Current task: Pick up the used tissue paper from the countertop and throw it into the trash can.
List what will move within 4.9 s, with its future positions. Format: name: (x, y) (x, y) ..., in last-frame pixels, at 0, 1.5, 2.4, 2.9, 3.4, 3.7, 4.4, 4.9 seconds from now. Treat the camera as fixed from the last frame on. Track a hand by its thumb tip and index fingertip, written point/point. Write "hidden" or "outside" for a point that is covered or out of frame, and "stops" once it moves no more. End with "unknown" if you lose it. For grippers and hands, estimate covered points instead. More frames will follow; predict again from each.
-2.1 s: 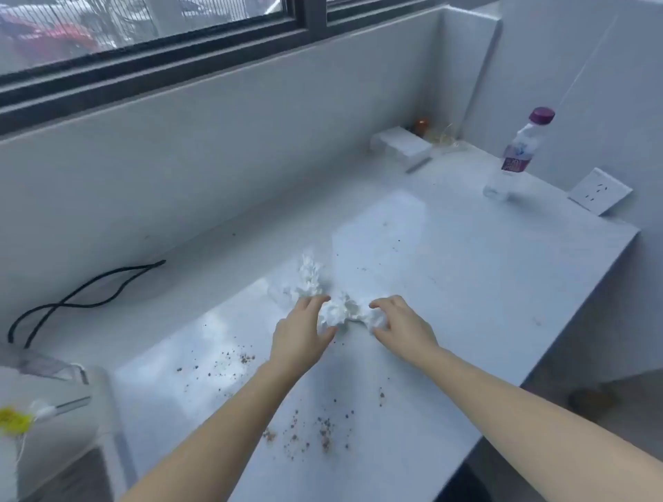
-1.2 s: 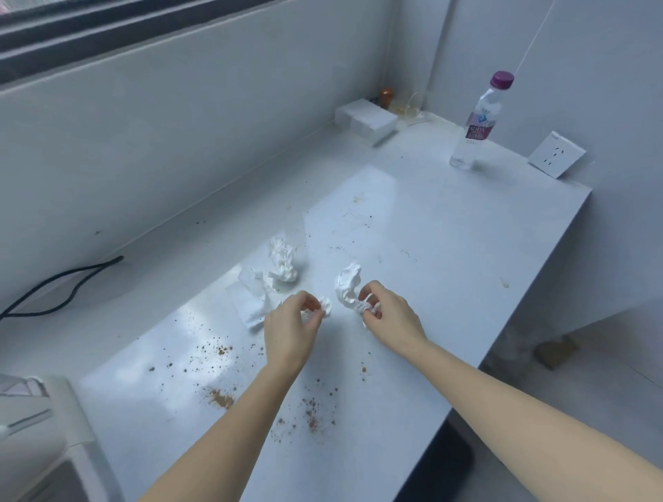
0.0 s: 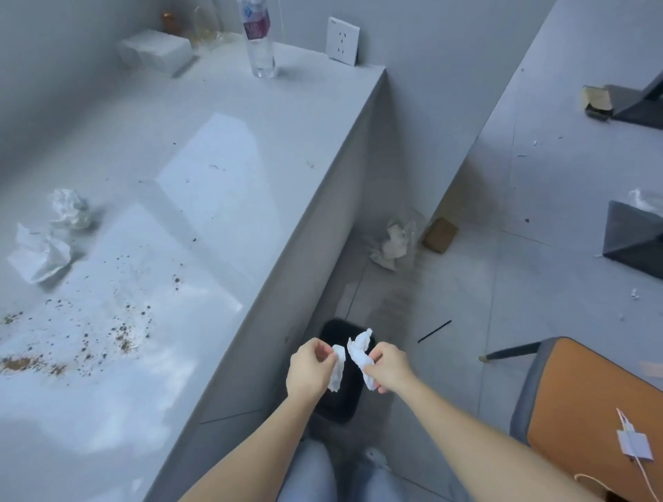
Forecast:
small crumpled white tissue: (337, 367) (290, 366) hidden hidden hidden hidden hidden hidden
twisted crumpled white tissue: (362, 355) (311, 370) hidden hidden hidden hidden hidden hidden
loosely crumpled white tissue: (39, 256) (39, 256) (39, 256) (73, 259) (62, 247) (66, 250) (173, 238) (321, 328)
balled-up white tissue: (70, 209) (70, 209) (70, 209) (70, 209) (63, 209) (85, 229) (166, 223) (318, 321)
left hand: (332, 353)/(332, 355) (187, 234)/(121, 193) (63, 256)/(42, 243) (41, 273)/(49, 263) (30, 250)/(33, 241) (32, 252)/(36, 243) (139, 225)/(126, 219) (313, 336)/(304, 342)
right hand: (362, 357)/(368, 366) (216, 213)/(204, 185) (60, 209)/(51, 203) (63, 231)/(73, 236) (58, 206)/(48, 194) (67, 213)/(63, 214) (151, 209)/(149, 208) (324, 311)/(320, 312)

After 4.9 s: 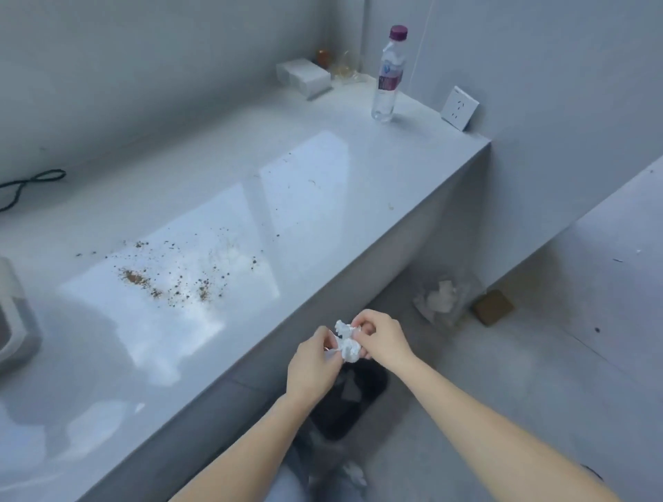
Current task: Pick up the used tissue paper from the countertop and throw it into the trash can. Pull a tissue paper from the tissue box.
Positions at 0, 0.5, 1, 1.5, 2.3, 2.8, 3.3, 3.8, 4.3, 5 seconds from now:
loosely crumpled white tissue: (346, 347) (355, 384) (354, 387) (354, 390) (354, 390) hidden hidden hidden hidden hidden
balled-up white tissue: (348, 340) (362, 380) hidden hidden hidden hidden hidden hidden hidden hidden
left hand: (341, 351)/(332, 351) (348, 382)/(354, 375) (360, 382)/(353, 352) (372, 298)/(363, 258) (185, 351)/(144, 319) outside outside outside outside outside
right hand: (356, 333)/(353, 333) (382, 383)/(370, 376) (383, 371)/(372, 350) (375, 274)/(374, 243) (192, 355)/(173, 304) outside outside outside outside outside

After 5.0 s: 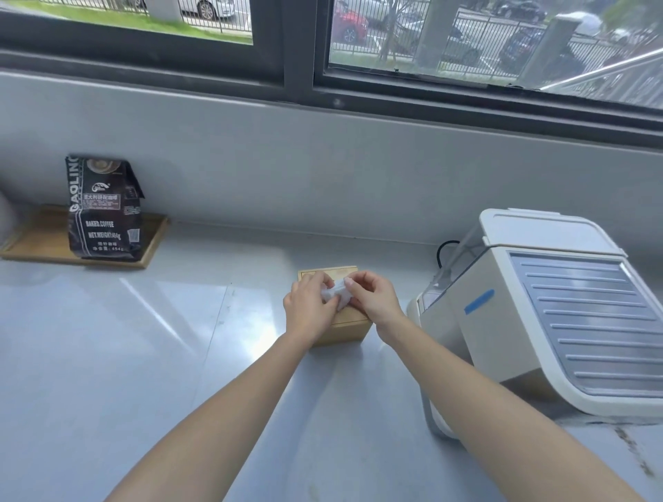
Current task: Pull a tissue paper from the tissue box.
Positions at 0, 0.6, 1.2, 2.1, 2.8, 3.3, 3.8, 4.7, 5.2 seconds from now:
white tissue sheet: (338, 293) (335, 287) (332, 296) (325, 292) (332, 300) (328, 296) (323, 281) (395, 276) (504, 394)
left hand: (334, 295)/(332, 288) (343, 290)/(336, 280) (333, 291)/(323, 301) (320, 278)/(316, 276) (340, 287)/(335, 280) (328, 283)/(321, 291) (321, 261)/(318, 265) (397, 293)/(395, 257) (512, 394)/(506, 369)
right hand: (345, 282)/(344, 281) (338, 290)/(338, 289) (342, 292)/(341, 281) (344, 279)/(341, 274) (337, 275)/(335, 272) (342, 263)/(335, 277) (311, 287)/(323, 267) (409, 256)/(397, 258) (559, 327)/(561, 317)

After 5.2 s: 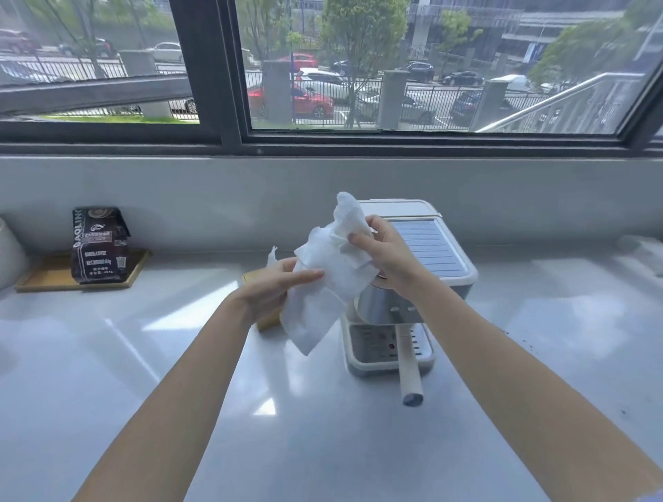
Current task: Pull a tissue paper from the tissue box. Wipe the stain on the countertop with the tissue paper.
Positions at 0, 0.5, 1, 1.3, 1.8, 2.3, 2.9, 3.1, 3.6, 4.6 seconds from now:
white tissue sheet: (326, 277) (505, 322) (603, 415) (566, 403) (534, 347) (486, 335) (493, 355) (493, 352) (475, 312) (446, 304)
left hand: (324, 271)/(334, 270) (503, 305)/(515, 304) (621, 415)/(609, 398) (548, 383)/(554, 385) (544, 348)/(540, 355) (478, 333)/(478, 336) (485, 357)/(491, 373) (484, 354)/(485, 367) (467, 316)/(474, 324) (442, 309)/(440, 312)
right hand: (348, 236)/(352, 232) (527, 308)/(531, 298) (611, 408)/(621, 372) (593, 403)/(572, 383) (528, 371)/(516, 340) (654, 384)/(660, 364) outside outside outside outside

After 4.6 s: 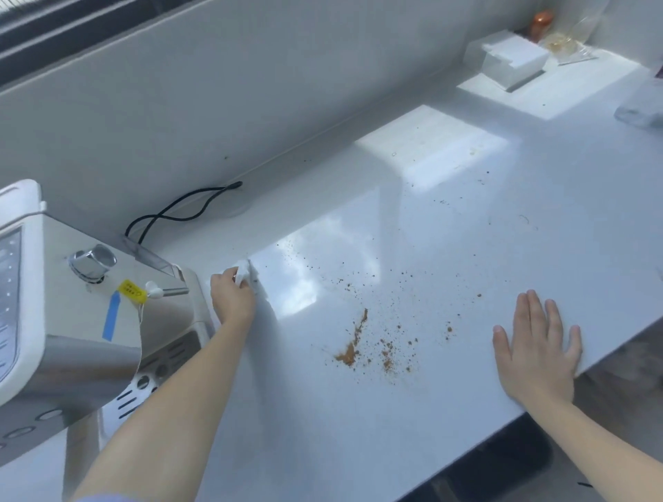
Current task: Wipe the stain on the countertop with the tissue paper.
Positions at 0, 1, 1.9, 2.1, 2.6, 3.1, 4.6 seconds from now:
white tissue sheet: (243, 273) (236, 291) (296, 328) (276, 330) (329, 335) (324, 345) (246, 342)
left hand: (236, 286)/(241, 286) (234, 300)/(233, 295) (288, 338)/(299, 320) (273, 346)/(281, 332) (332, 348)/(331, 341) (318, 374)/(326, 333) (242, 355)/(246, 336)

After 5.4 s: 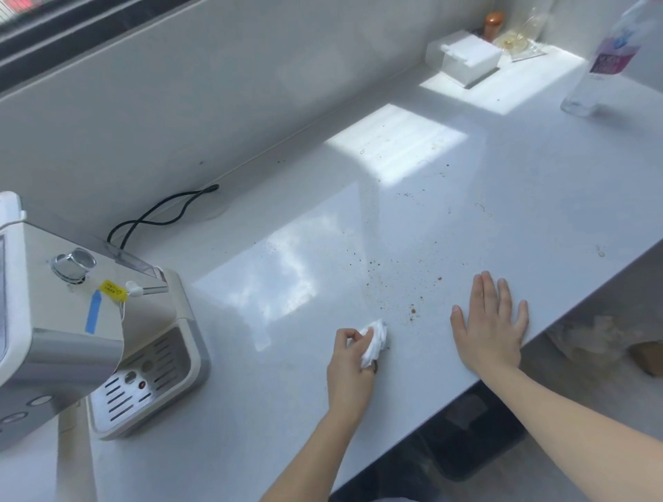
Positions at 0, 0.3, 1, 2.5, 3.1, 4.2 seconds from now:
white tissue sheet: (373, 343) (353, 331) (374, 244) (442, 267) (420, 357) (334, 238)
left hand: (365, 361)/(377, 336) (351, 333)/(360, 337) (360, 250)/(379, 239) (427, 266)/(450, 265) (397, 356)/(426, 352) (343, 233)/(329, 254)

